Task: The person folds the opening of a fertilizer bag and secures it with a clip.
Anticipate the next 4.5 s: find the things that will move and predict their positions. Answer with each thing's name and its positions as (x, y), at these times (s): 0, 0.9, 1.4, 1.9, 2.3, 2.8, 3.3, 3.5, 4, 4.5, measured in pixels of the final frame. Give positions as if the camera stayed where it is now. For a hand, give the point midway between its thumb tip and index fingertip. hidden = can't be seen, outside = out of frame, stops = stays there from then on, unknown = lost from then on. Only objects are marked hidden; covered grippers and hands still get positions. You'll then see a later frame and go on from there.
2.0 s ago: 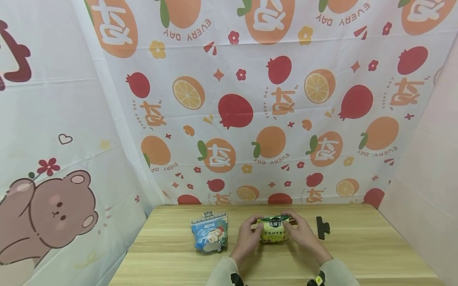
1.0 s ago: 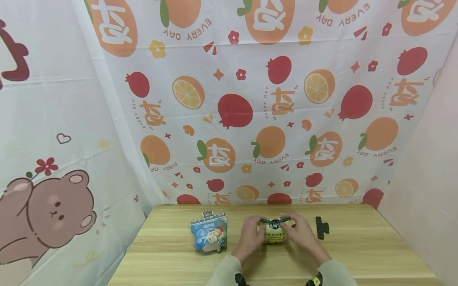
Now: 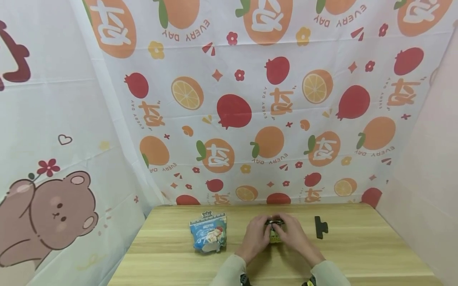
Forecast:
left hand: (260, 224) (261, 223) (260, 225) (259, 226) (258, 226) (255, 226) (251, 226) stops
right hand: (260, 223) (261, 224) (262, 225) (263, 225) (264, 225) (267, 225) (268, 224) (268, 225) (272, 229) (275, 229)

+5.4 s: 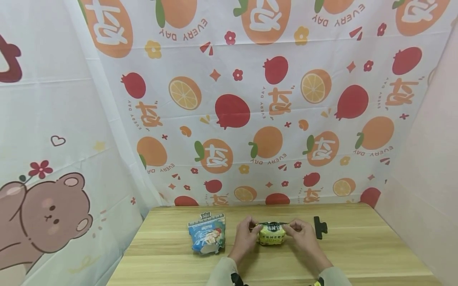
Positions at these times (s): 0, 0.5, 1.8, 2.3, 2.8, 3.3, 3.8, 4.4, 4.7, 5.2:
right hand: (274, 229) (275, 230) (248, 228) (252, 230) (262, 228) (272, 228) (273, 228) (278, 226) stops

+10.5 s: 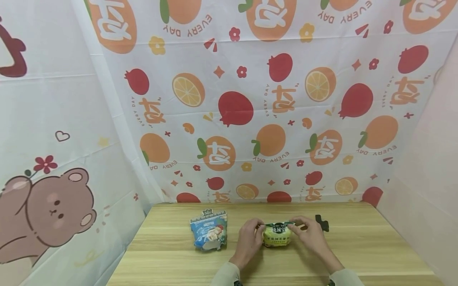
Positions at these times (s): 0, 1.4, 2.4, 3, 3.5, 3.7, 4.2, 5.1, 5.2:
left hand: (253, 227) (260, 228) (254, 229) (267, 226) (265, 226) (262, 226) (259, 226) (256, 231) (255, 231)

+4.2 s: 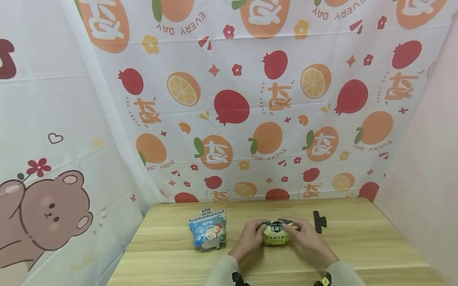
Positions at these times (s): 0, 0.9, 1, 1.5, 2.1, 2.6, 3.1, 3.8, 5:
right hand: (269, 224) (276, 224) (276, 225) (277, 226) (284, 219) (305, 210) (310, 216) (315, 220) (317, 227)

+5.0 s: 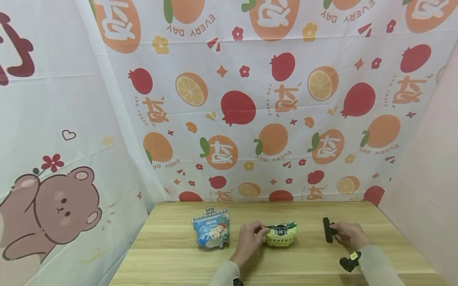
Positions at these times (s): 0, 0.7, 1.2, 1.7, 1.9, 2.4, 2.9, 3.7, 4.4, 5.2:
black bag clip: (329, 230) (323, 222) (309, 208) (297, 205) (292, 206) (282, 209) (280, 215) (280, 222) (281, 226) (280, 227)
right hand: (321, 230) (315, 224) (303, 211) (291, 208) (287, 210) (277, 213) (276, 219) (278, 221) (278, 224) (273, 224)

